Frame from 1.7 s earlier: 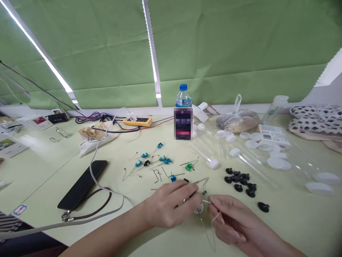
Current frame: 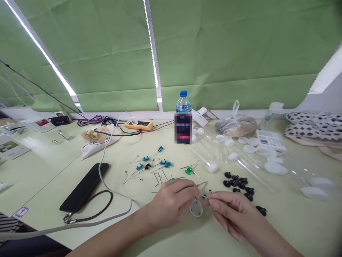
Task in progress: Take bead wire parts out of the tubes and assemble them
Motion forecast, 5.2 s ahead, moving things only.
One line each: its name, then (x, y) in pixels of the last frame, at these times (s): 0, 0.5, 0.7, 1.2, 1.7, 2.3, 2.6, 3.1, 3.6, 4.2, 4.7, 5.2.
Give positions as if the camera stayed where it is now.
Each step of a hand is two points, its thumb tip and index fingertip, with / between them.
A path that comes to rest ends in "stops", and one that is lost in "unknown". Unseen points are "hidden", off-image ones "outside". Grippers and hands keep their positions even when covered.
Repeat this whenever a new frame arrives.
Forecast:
small metal hex key: (206, 198) (209, 202) (208, 201) (207, 203) (215, 182) (232, 176) (227, 177) (221, 180) (214, 184) (210, 186) (211, 189) (206, 198)
blue bead wire part: (197, 196) (197, 198) (197, 197) (198, 202) (190, 188) (189, 187) (185, 176) stops
blue bead wire part: (162, 162) (162, 162) (162, 162) (162, 162) (162, 162) (162, 162) (162, 162) hidden hidden (154, 169) (172, 163) (194, 190)
left hand: (194, 195)/(202, 197) (192, 196)/(203, 197) (196, 195)/(203, 201) (191, 199)/(203, 201) (196, 188)/(198, 195) (189, 188)/(191, 195) (188, 180)/(186, 174) (162, 159)/(166, 158) (154, 156)/(164, 154) (153, 171)/(153, 171) (175, 167)/(176, 163) (202, 198)/(204, 192)
right hand: (209, 200)/(205, 214) (212, 188)/(210, 219) (210, 204)/(209, 218) (209, 193)/(212, 225) (230, 195)/(214, 183) (241, 186)/(235, 177) (237, 187)/(229, 179) (229, 190)/(221, 182) (223, 195)/(214, 191) (219, 195)/(209, 193) (220, 195)/(212, 192) (212, 206)/(209, 211)

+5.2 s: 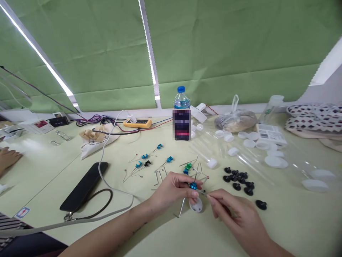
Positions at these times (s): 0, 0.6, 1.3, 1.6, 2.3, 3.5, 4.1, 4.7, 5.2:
small metal hex key: (205, 193) (207, 195) (204, 190) (205, 201) (205, 200) (207, 198) (206, 196) (205, 199) (218, 174)
blue bead wire part: (193, 186) (195, 189) (192, 188) (197, 201) (196, 201) (196, 199) (196, 198) (198, 200) (190, 199)
left hand: (201, 194)/(204, 188) (201, 197)/(198, 190) (195, 192)/(198, 197) (194, 201)/(200, 201) (197, 198)/(200, 204) (195, 199)/(201, 199) (194, 203)/(200, 197) (195, 198)/(204, 198) (200, 201)/(203, 204)
right hand: (212, 201)/(209, 206) (211, 199)/(210, 208) (219, 188)/(208, 201) (207, 199)/(218, 225) (210, 205)/(203, 215) (210, 200)/(211, 216) (209, 196)/(213, 219) (207, 195)/(211, 216) (225, 178)/(222, 183)

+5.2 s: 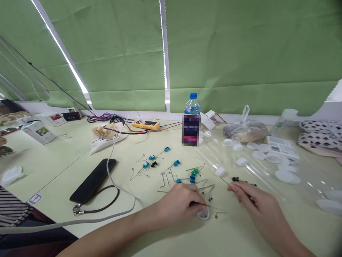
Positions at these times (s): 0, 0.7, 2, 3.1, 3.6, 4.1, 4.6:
small metal hex key: (226, 183) (223, 185) (215, 196) (212, 198) (210, 203) (211, 205) (211, 211)
blue bead wire part: (197, 204) (181, 174) hidden hidden (182, 175) stops
blue bead wire part: (167, 149) (167, 149) (202, 188) (201, 190) (201, 195) (201, 195) (202, 202)
left hand: (208, 207)/(210, 211) (189, 176)/(185, 171) (204, 182)/(204, 185) (206, 192)/(210, 188) (210, 208)/(201, 193) (210, 208)/(207, 198) (210, 212)/(201, 204)
right hand: (234, 187)/(230, 192) (230, 190)/(229, 199) (221, 203)/(215, 205) (219, 206)/(215, 211) (214, 209)/(214, 221) (213, 206)/(212, 219) (213, 213)/(214, 228)

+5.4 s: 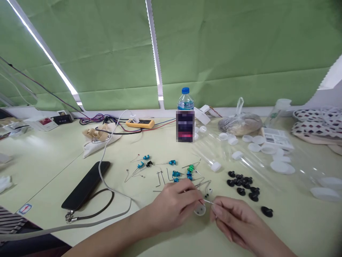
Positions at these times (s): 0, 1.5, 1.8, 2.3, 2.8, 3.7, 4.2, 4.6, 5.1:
small metal hex key: (208, 202) (208, 207) (215, 209) (212, 196) (209, 206) (211, 205) (209, 207) (209, 204) (215, 191)
blue bead wire part: (199, 198) (195, 207) (199, 204) (191, 197) (195, 194) (199, 199) (199, 209) (194, 197) (190, 188)
left hand: (199, 200)/(206, 202) (206, 203)/(203, 211) (200, 205)/(208, 207) (204, 193)/(197, 200) (205, 202)/(205, 197) (209, 206)/(204, 202) (211, 204)/(204, 207) (203, 200)/(207, 206) (204, 193)/(199, 197)
right hand: (213, 200)/(215, 226) (224, 219)/(206, 203) (215, 192)/(218, 227) (233, 207)/(214, 192) (215, 208)/(216, 222) (219, 207)/(223, 225) (222, 214)/(210, 200) (211, 200)/(216, 228) (230, 199)/(218, 192)

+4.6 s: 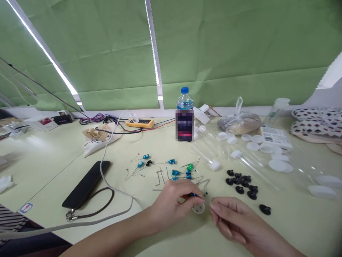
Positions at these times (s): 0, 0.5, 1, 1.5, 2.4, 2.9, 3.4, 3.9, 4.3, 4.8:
small metal hex key: (208, 202) (214, 189) (218, 182) (220, 179) (215, 179) (214, 180) (213, 182) (205, 193) (207, 195) (205, 199)
blue bead wire part: (193, 195) (189, 187) (193, 199) (189, 187) (185, 186) (174, 190) (174, 190) hidden hidden hidden
blue bead wire part: (172, 161) (172, 161) (172, 161) (172, 161) (172, 161) (172, 162) (174, 154) (195, 186) (195, 193) (195, 193)
left hand: (202, 198)/(206, 204) (203, 191)/(198, 195) (200, 197)/(204, 204) (194, 188)/(189, 184) (187, 189)/(188, 188) (171, 163)/(173, 159) (174, 152)/(173, 152) (201, 190)/(204, 185) (202, 199)/(198, 191) (205, 207)/(199, 194)
right hand: (210, 198)/(214, 226) (228, 197)/(217, 190) (231, 191)/(222, 184) (228, 187)/(221, 184) (220, 185)/(216, 185) (219, 186)/(215, 185) (219, 187)/(214, 188) (212, 202)/(209, 211) (209, 200)/(206, 202) (207, 205)/(208, 215)

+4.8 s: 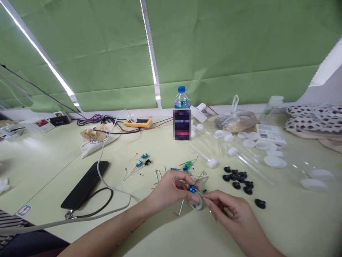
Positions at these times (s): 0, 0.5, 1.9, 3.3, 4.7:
blue bead wire part: (192, 189) (191, 206) (190, 207) (190, 200) (192, 198)
left hand: (202, 202)/(197, 191) (202, 202)/(198, 206) (201, 199)/(200, 209) (200, 192)/(200, 199) (202, 194)/(202, 201)
right hand: (204, 201)/(206, 211) (214, 215)/(203, 212) (218, 214)/(201, 201) (216, 206)/(203, 189) (219, 204)/(204, 194)

